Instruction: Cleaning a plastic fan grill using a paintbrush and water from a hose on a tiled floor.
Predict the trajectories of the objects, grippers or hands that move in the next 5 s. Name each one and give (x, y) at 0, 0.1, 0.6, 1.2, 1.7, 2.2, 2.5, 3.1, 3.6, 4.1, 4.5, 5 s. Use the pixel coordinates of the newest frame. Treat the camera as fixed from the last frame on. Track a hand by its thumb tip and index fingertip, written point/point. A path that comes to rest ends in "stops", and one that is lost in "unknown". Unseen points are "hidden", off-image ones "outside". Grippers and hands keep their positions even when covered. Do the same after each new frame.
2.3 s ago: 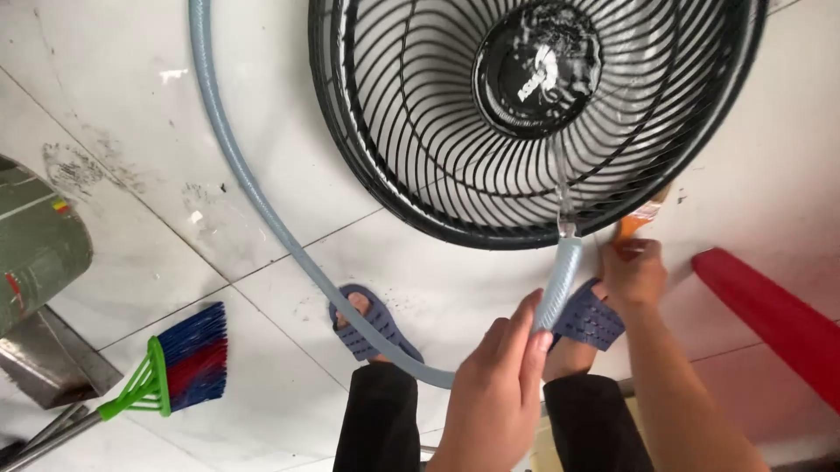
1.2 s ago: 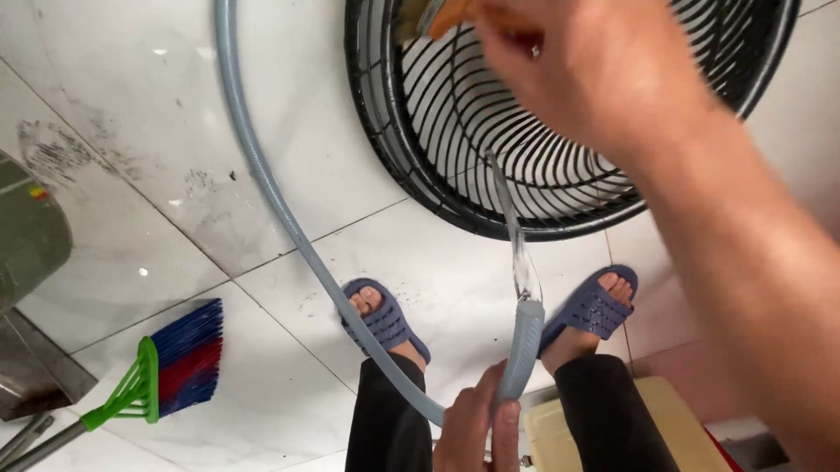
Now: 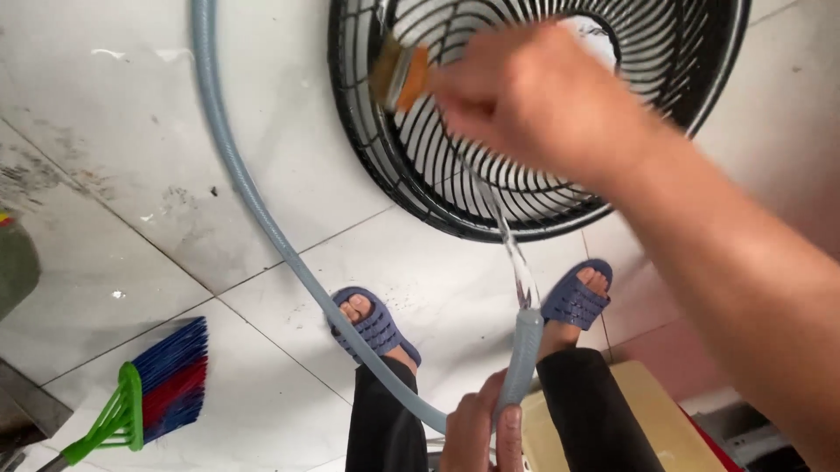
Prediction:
orange-handled paintbrush: (420, 79) (461, 25) (413, 41) (448, 48) (418, 49) (421, 82) (439, 160) (530, 19) outside (768, 155) (662, 224) (713, 169)
light blue water hose: (299, 269) (303, 265) (300, 269) (304, 275) (301, 280) (303, 277) (308, 267) (293, 177) (282, 145) (293, 109) (393, 143) (433, 209)
left hand: (514, 402)/(514, 372) (511, 400)/(507, 370) (512, 404)/(508, 378) (516, 406)/(514, 377) (511, 412)/(510, 380) (509, 411)/(507, 382) (493, 411)/(502, 389) (462, 391)/(465, 365) (461, 372)/(459, 349) (515, 374)/(515, 375) (612, 363)/(603, 331) (636, 370)/(621, 337)
right hand: (468, 81)/(469, 107) (499, 49)/(512, 88) (444, 54)/(438, 62) (454, 61)/(458, 75) (450, 57)/(437, 63) (452, 99)/(473, 132) (457, 181)/(453, 171) outside/(552, 57) outside (811, 194)/(757, 193) (703, 255)/(660, 261) (753, 216)/(730, 195)

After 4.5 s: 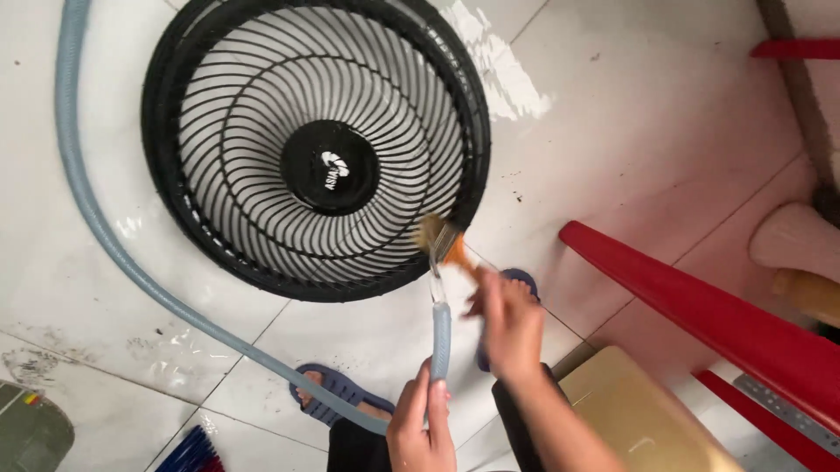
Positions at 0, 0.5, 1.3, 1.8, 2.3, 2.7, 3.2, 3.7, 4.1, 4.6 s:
black round plastic fan grill: (322, 155) (322, 155) (302, 61) (361, 141) (358, 139) outside (360, 126) (375, 178) (375, 178) (380, 198)
orange-handled paintbrush: (455, 253) (460, 201) (355, 91) (449, 127) (487, 110) (560, 172) (488, 261) (421, 277) (489, 184) (486, 146)
light blue water hose: (164, 299) (223, 326) (126, 290) (182, 300) (172, 292) (45, 311) (206, 339) (221, 358) (254, 367) (317, 359)
left hand: (440, 389)/(437, 361) (465, 389)/(458, 359) (336, 74)/(289, 0) (249, 177)/(212, 163) (153, 193)/(197, 195) (341, 183)/(312, 139) (452, 268)/(455, 249) (403, 325)/(431, 351) (456, 353)/(443, 336) (469, 321)/(456, 306)
right hand: (492, 270)/(473, 282) (503, 228)/(493, 212) (343, 175)/(348, 149) (435, 195)/(441, 180) (460, 173)/(463, 156) (544, 271)/(546, 244) (470, 332)/(474, 309) (406, 317)/(412, 294) (518, 198)/(519, 206) (503, 153)/(511, 166)

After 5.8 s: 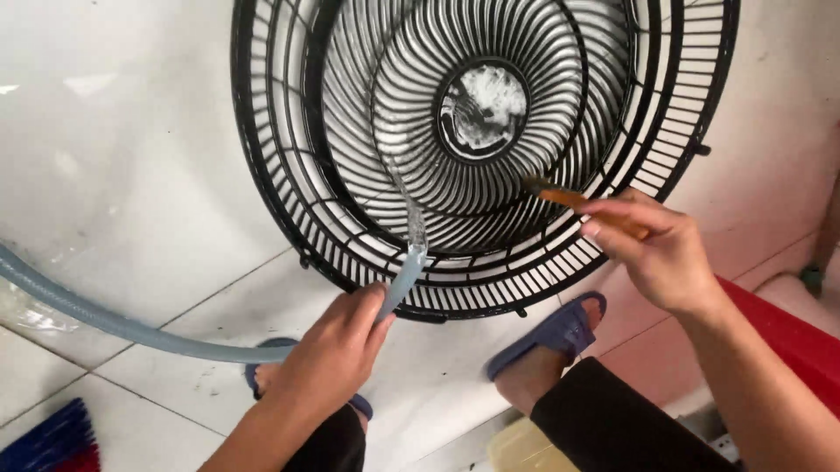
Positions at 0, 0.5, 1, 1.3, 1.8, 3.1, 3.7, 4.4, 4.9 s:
black round plastic fan grill: (482, 125) (477, 95) (490, 89) (490, 90) (491, 93) (389, 152) (415, 188) (407, 175) (416, 179)
orange-handled paintbrush: (572, 201) (465, 198) (439, 137) (434, 53) (440, 90) (483, 209) (400, 243) (512, 173) (360, 198)
light blue water hose: (190, 347) (144, 312) (161, 319) (161, 320) (78, 323) outside outside outside outside
left hand: (388, 323)/(387, 294) (385, 306)/(388, 264) (385, 303)/(389, 255) (387, 303)/(390, 256) (385, 309)/(386, 264) (216, 292)/(212, 254) (255, 334)/(263, 292) (263, 313)/(282, 276) (269, 298)/(282, 268)
right hand: (585, 228)/(576, 207) (495, 221)/(482, 203) (466, 134)/(448, 139) (473, 83)/(456, 90) (498, 67)/(460, 85) (474, 235)/(487, 211) (431, 257)/(425, 238) (508, 190)/(502, 181) (418, 190)/(395, 177)

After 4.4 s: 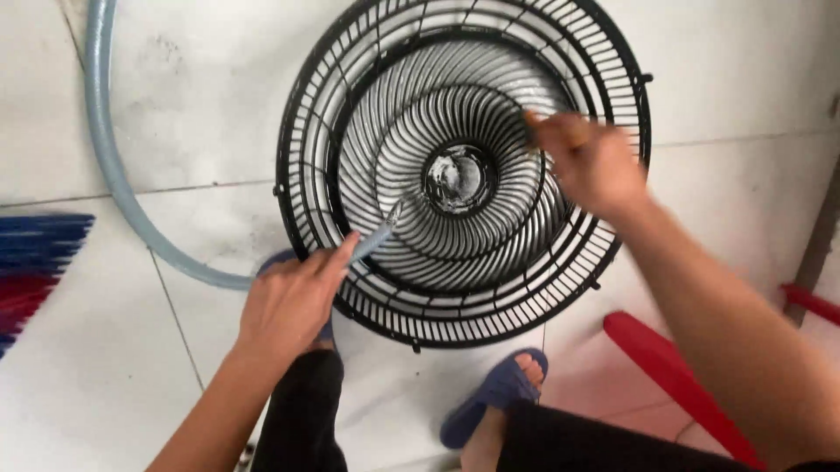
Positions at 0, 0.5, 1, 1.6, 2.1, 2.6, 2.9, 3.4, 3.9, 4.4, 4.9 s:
black round plastic fan grill: (461, 173) (461, 170) (460, 170) (455, 174) (459, 172) (446, 177) (447, 182) (446, 181) (435, 183) (438, 173) (435, 180)
orange-handled paintbrush: (541, 128) (414, 151) (471, 110) (461, 39) (548, 31) (603, 164) (581, 243) (476, 312) (434, 308) (372, 83) (372, 169)
light blue water hose: (147, 233) (163, 244) (163, 244) (166, 251) (174, 257) (219, 306) (218, 305) (195, 298) (188, 302) (181, 302) (182, 321)
left hand: (340, 275)/(357, 239) (346, 253)/(356, 217) (349, 254)/(351, 221) (353, 250)/(343, 227) (355, 248)/(338, 223) (341, 237)/(319, 214) (343, 234)/(319, 214) (344, 237)/(321, 217) (343, 239)/(326, 216) (349, 256)/(329, 235) (341, 252)/(322, 214)
right hand: (540, 145)/(534, 139) (458, 138)/(439, 129) (518, 143)/(497, 133) (469, 51)/(436, 49) (568, 18)/(565, 42) (624, 162)/(614, 175) (602, 241)/(589, 245) (497, 341)/(482, 329) (453, 326)/(430, 312) (410, 76)/(385, 89) (418, 168)/(412, 195)

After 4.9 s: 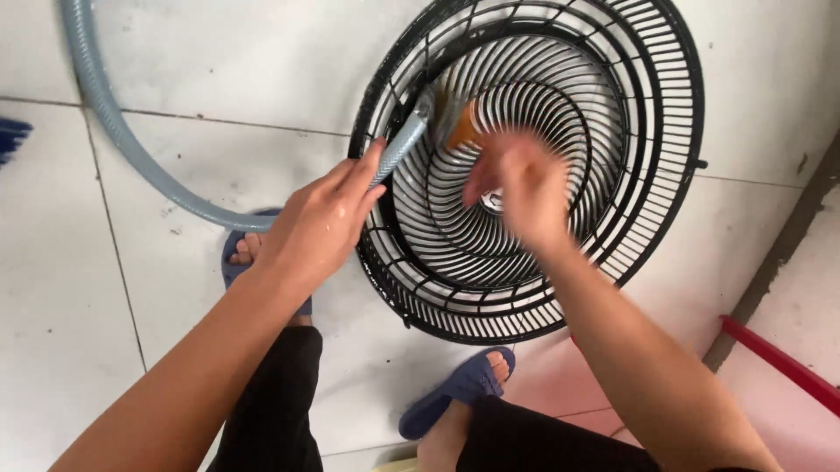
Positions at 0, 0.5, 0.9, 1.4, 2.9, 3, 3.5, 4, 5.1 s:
black round plastic fan grill: (518, 168) (524, 182) (522, 194) (516, 189) (518, 197) (519, 194) (517, 191) (515, 192) (534, 111)
orange-handled paintbrush: (465, 127) (453, 184) (463, 147) (444, 220) (531, 282) (504, 301) (542, 291) (596, 266) (553, 227)
light blue water hose: (171, 189) (231, 229) (247, 233) (243, 241) (274, 212) (293, 244) (272, 243) (276, 262) (284, 219)
left hand: (382, 196)/(384, 147) (379, 197)/(380, 151) (378, 194)/(378, 151) (374, 192)/(372, 150) (371, 263)/(442, 208) (389, 301)/(450, 263) (402, 297)/(432, 287) (368, 284)/(410, 257) (445, 262)/(497, 234)
right hand: (517, 149)/(484, 172) (496, 172)/(470, 200) (495, 156)/(463, 157) (457, 227)/(446, 233) (549, 316)/(527, 298) (528, 323)/(506, 305) (554, 304)/(532, 295) (615, 279)/(597, 266) (576, 247)/(561, 225)

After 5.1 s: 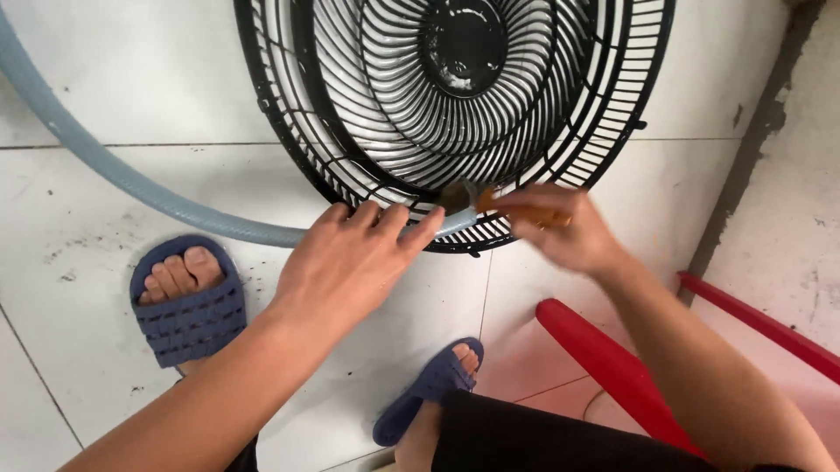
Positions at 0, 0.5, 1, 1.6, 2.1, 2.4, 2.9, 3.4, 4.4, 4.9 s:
black round plastic fan grill: (459, 76) (457, 74) (486, 66) (496, 88) (487, 97) (485, 104) (482, 114) (479, 130) (469, 135) (470, 123)
orange-handled paintbrush: (493, 202) (571, 140) (472, 187) (438, 163) (423, 149) (411, 140) (403, 124) (416, 68) (389, 50) (375, 116)
light blue water hose: (184, 210) (174, 217) (115, 182) (105, 185) (113, 135) (103, 198) (98, 202) (110, 184) (30, 218) (16, 229)
left hand: (382, 247)/(434, 212) (364, 254)/(418, 216) (310, 231)/(363, 191) (312, 211)/(350, 178) (260, 163)/(316, 102) (304, 235)/(341, 196) (294, 222)/(331, 180) (280, 168)/(312, 101) (240, 172)/(269, 95) (248, 237)/(284, 176)
right hand: (517, 221)/(502, 200) (588, 144)/(563, 143) (488, 180)/(485, 204) (438, 156)/(429, 158) (446, 150)/(427, 142) (437, 140)/(420, 137) (428, 132)/(403, 133) (450, 65)/(427, 97) (452, 45)/(410, 68) (426, 116)/(403, 155)

